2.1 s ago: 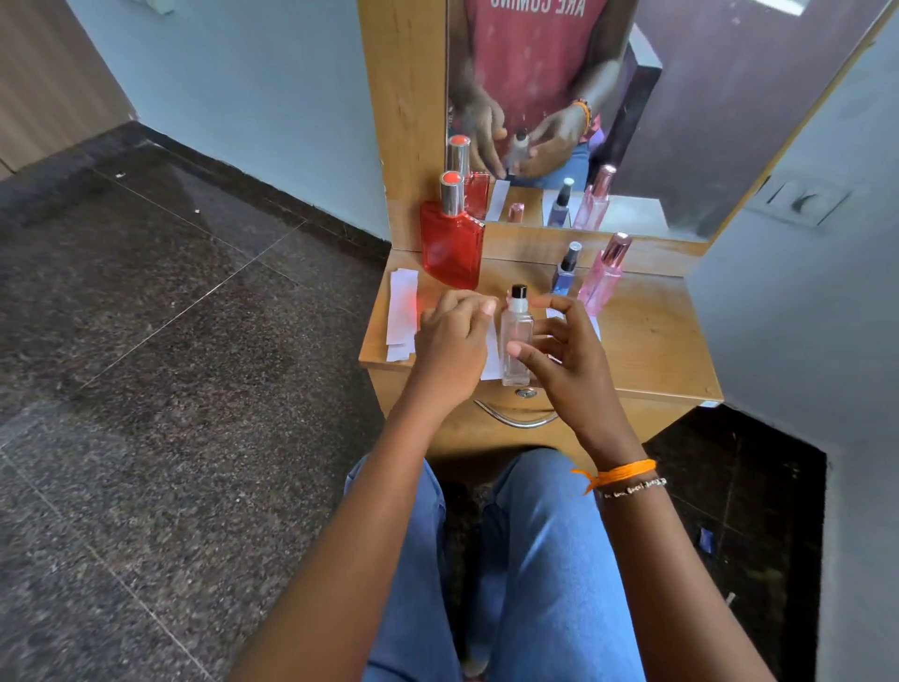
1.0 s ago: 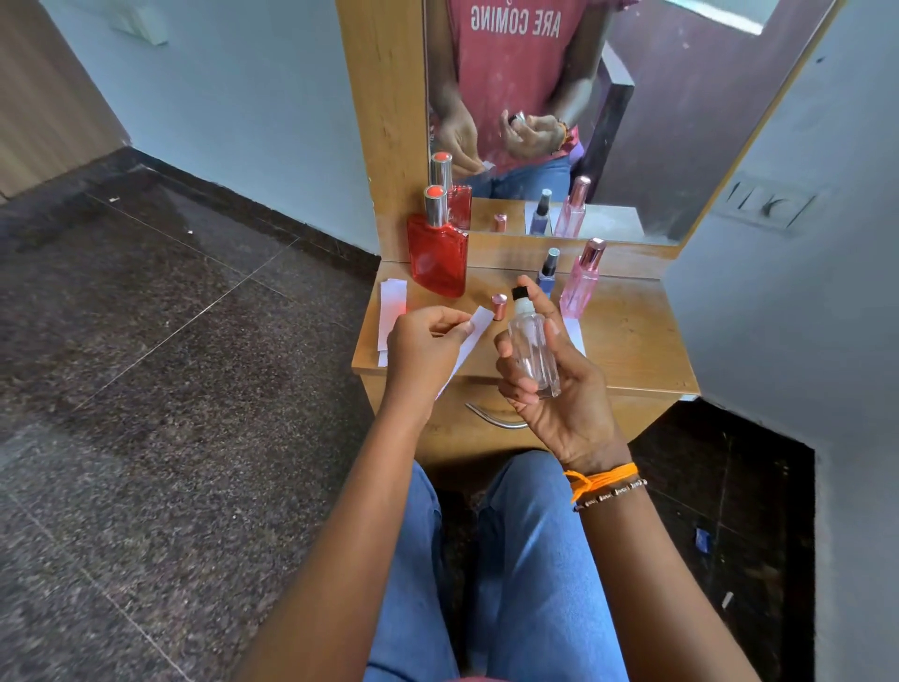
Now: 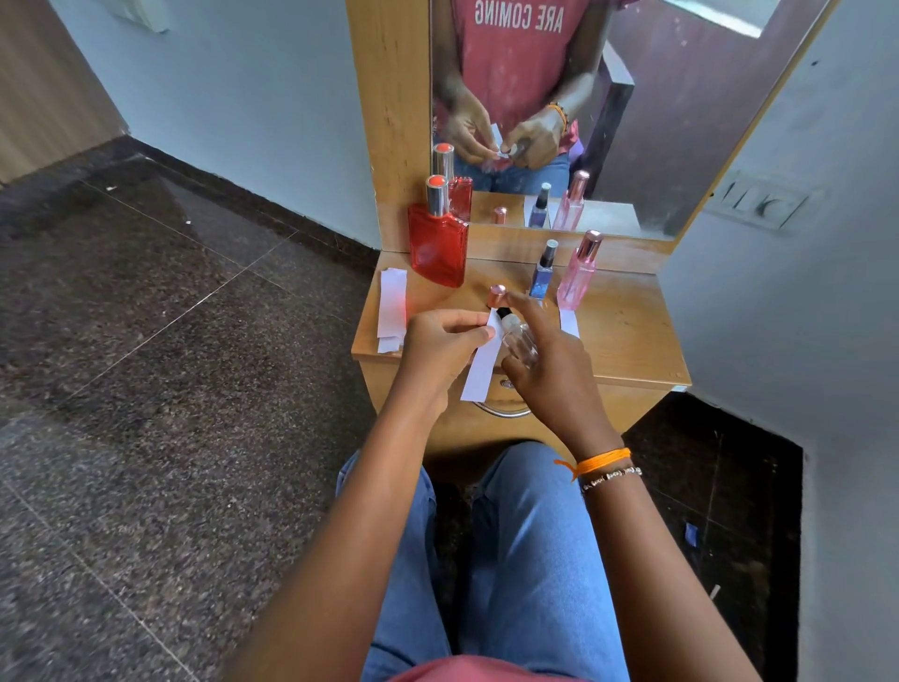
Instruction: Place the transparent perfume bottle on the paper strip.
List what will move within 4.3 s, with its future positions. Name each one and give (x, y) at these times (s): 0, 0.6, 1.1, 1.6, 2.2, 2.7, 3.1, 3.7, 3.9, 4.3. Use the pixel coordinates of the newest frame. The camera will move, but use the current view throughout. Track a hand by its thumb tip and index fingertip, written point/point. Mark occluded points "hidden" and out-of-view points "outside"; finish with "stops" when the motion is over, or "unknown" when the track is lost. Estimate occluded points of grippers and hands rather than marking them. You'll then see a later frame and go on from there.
transparent perfume bottle: (518, 337) (521, 343) (537, 340) (589, 340) (631, 306) (623, 302) (622, 302) (573, 341) (568, 346) (568, 359)
small rose-gold cap: (497, 295) (497, 295) (497, 295) (497, 295) (497, 295) (498, 293) (507, 291) (563, 300) (564, 309) (583, 307)
white paper strip: (483, 357) (485, 364) (491, 360) (548, 362) (597, 334) stops
left hand: (489, 327)/(490, 314) (493, 332)/(496, 320) (496, 334)/(495, 322) (505, 325)/(513, 315) (501, 306)/(487, 275) (502, 300)/(499, 288) (514, 295)/(510, 288) (570, 301)/(575, 300) (567, 309)/(574, 308) (575, 372)/(585, 340)
right hand: (501, 351)/(502, 285) (497, 354)/(503, 296) (504, 344)/(528, 327) (554, 344)/(580, 326) (601, 314)/(634, 294) (607, 311)/(634, 289) (606, 308)/(636, 286) (548, 349)/(579, 287) (541, 350)/(562, 278) (591, 318)/(578, 289)

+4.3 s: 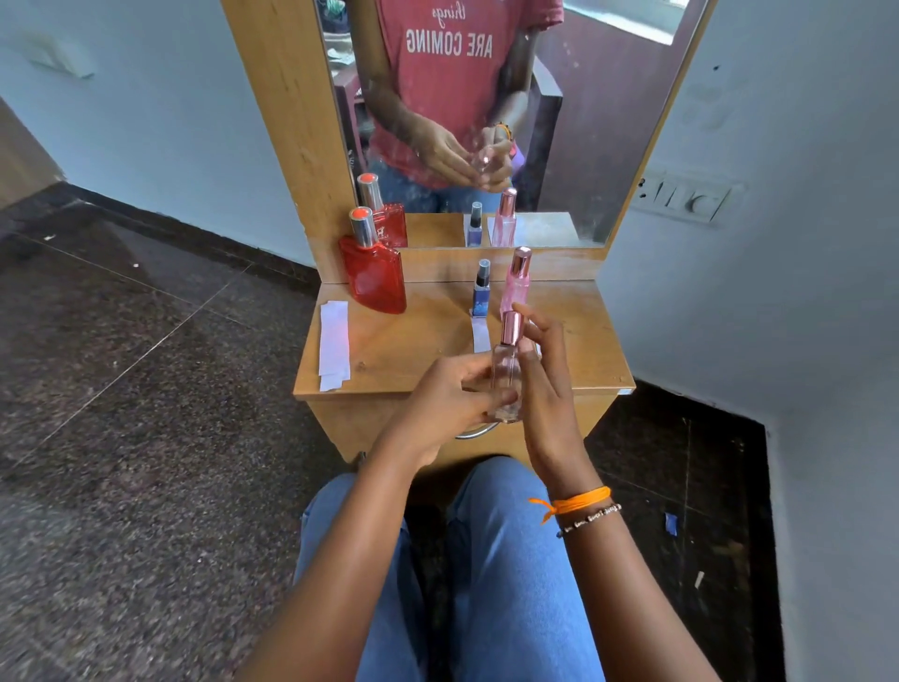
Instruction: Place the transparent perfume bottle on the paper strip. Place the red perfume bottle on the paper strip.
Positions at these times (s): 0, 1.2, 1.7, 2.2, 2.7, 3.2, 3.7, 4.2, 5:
transparent perfume bottle: (507, 378) (559, 287) (543, 293) stops
small rose-gold cap: (511, 328) (575, 257) (551, 263) stops
white paper strip: hidden hidden hidden hidden (331, 340) (331, 340) (327, 338) (323, 332) (362, 366)
left hand: (515, 391)/(523, 357) (560, 386)/(554, 347) (560, 380)/(554, 344) (480, 375)/(489, 334) (324, 375)/(314, 345) (331, 379)/(324, 345) (336, 376)/(323, 343) (351, 374)/(328, 335) (350, 363)/(324, 330)
right hand: (522, 336)/(506, 308) (553, 293)/(567, 266) (536, 297)/(547, 272) (512, 330)/(517, 325) (367, 339)/(366, 337) (344, 326)/(351, 326) (341, 322)/(350, 337) (350, 331)/(349, 338) (409, 351)/(415, 340)

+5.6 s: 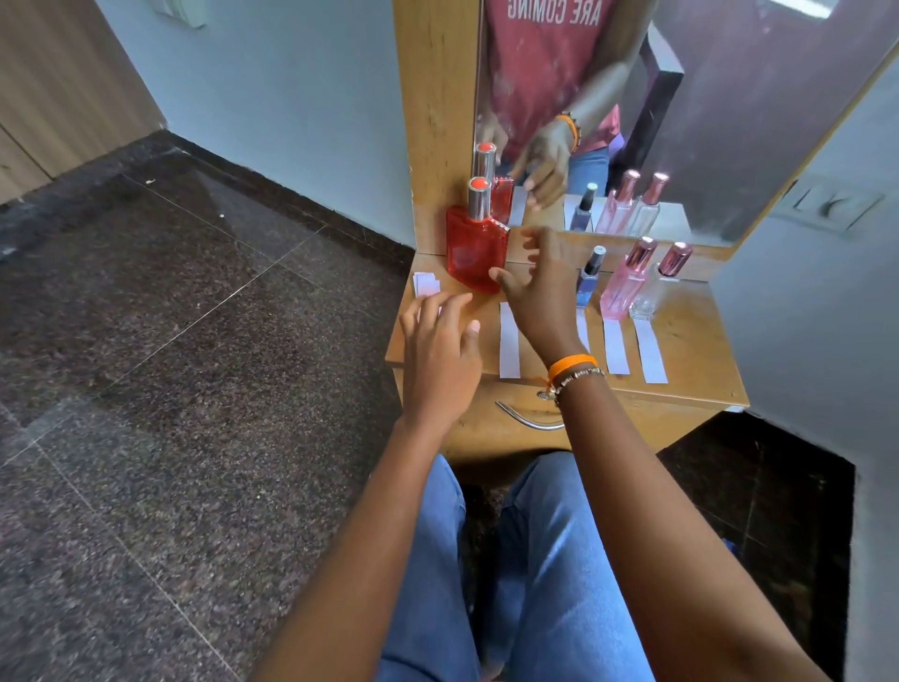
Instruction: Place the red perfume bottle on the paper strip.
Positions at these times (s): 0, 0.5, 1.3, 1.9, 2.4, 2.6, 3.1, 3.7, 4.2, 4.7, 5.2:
white paper strip: (508, 340) (508, 340) (508, 340) (508, 340) (508, 340) (508, 340) (508, 340) (551, 337) (548, 353) (546, 365) (534, 375)
red perfume bottle: (476, 250) (495, 255) (510, 358) (484, 367) (480, 360) (483, 347) (583, 369) (584, 369) (589, 382) (574, 349) (571, 352)
silver cap with red top: (478, 198) (507, 194) (553, 266) (515, 257) (510, 270) stops
left hand: (470, 321)/(466, 293) (482, 275)/(444, 225) (526, 331)/(527, 308) (491, 348)/(495, 322) (485, 338)/(486, 314) (483, 315)/(486, 296) (498, 299)/(489, 284) (515, 322)/(510, 304) (519, 313)/(523, 304) (530, 321)/(534, 303) (533, 327)/(537, 310)
right hand: (491, 273)/(517, 244) (504, 260)/(509, 234) (557, 175)/(537, 218) (523, 263)/(521, 229) (509, 257)/(523, 246) (530, 287)/(513, 283) (571, 363)/(588, 288) (575, 364)/(592, 296) (574, 380)/(588, 298) (552, 384)/(550, 291) (544, 386)/(549, 293)

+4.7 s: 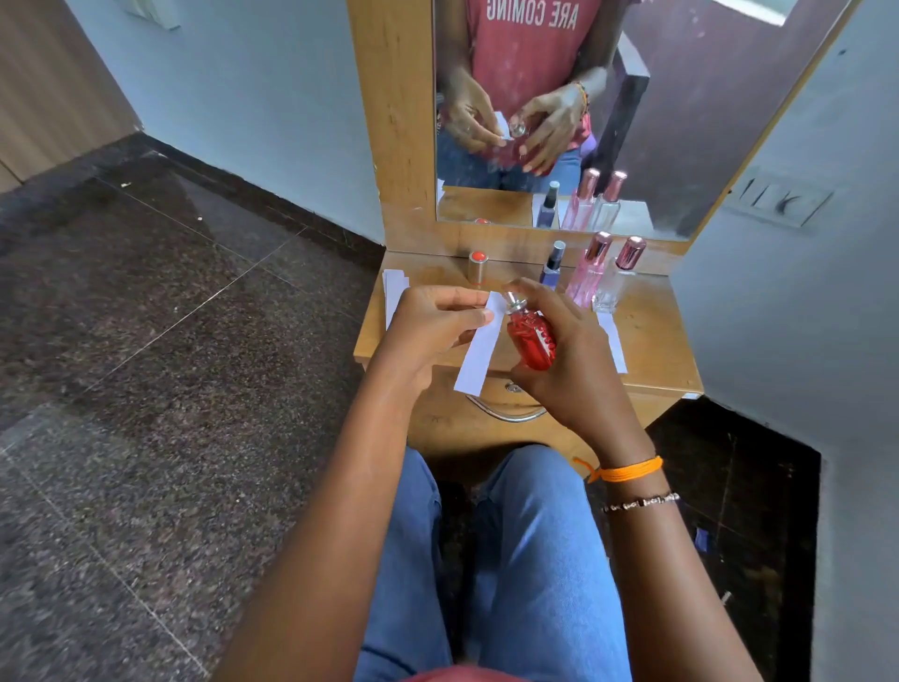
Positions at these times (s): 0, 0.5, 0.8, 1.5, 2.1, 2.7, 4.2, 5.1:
white paper strip: (480, 345) (471, 357) (473, 356) (513, 323) (514, 315) (500, 318) stops
red perfume bottle: (532, 339) (530, 342) (545, 346) (579, 353) (577, 351) (569, 353) (532, 344) (532, 343)
silver cap with red top: (476, 267) (476, 267) (476, 267) (476, 267) (476, 267) (472, 262) (573, 266) (553, 265)
left hand: (490, 313)/(494, 295) (494, 318)/(496, 302) (489, 322)/(488, 304) (509, 305)/(497, 285) (509, 331)/(501, 299) (477, 264)/(478, 253) (524, 324)/(536, 305) (520, 321)/(531, 303)
right hand: (512, 374)/(508, 283) (506, 376)/(507, 285) (522, 369)/(529, 278) (549, 364)/(567, 282) (539, 365)/(561, 282) (531, 365)/(556, 275) (566, 273)/(576, 243) (546, 272)/(537, 234)

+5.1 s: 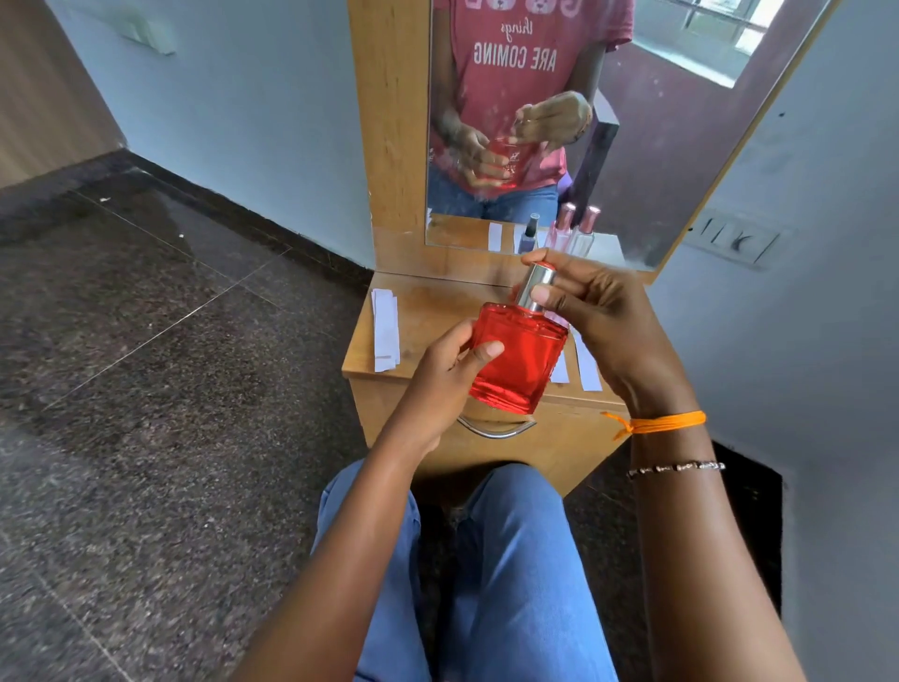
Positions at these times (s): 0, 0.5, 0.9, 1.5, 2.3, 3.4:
red perfume bottle: (515, 357) (507, 358) (504, 367) (505, 383) (517, 283) (499, 290)
silver cap with red top: (535, 285) (536, 290) (532, 305) (533, 315) (547, 230) (508, 244)
left hand: (505, 337)/(515, 320) (502, 338)/(503, 330) (494, 345)/(503, 332) (494, 360)/(505, 349) (472, 371)/(493, 352) (464, 394)/(488, 362)
right hand: (529, 292)/(521, 257) (516, 294)/(529, 273) (525, 311)/(526, 270) (515, 325)/(524, 293) (508, 284)/(535, 265) (491, 286)/(518, 277)

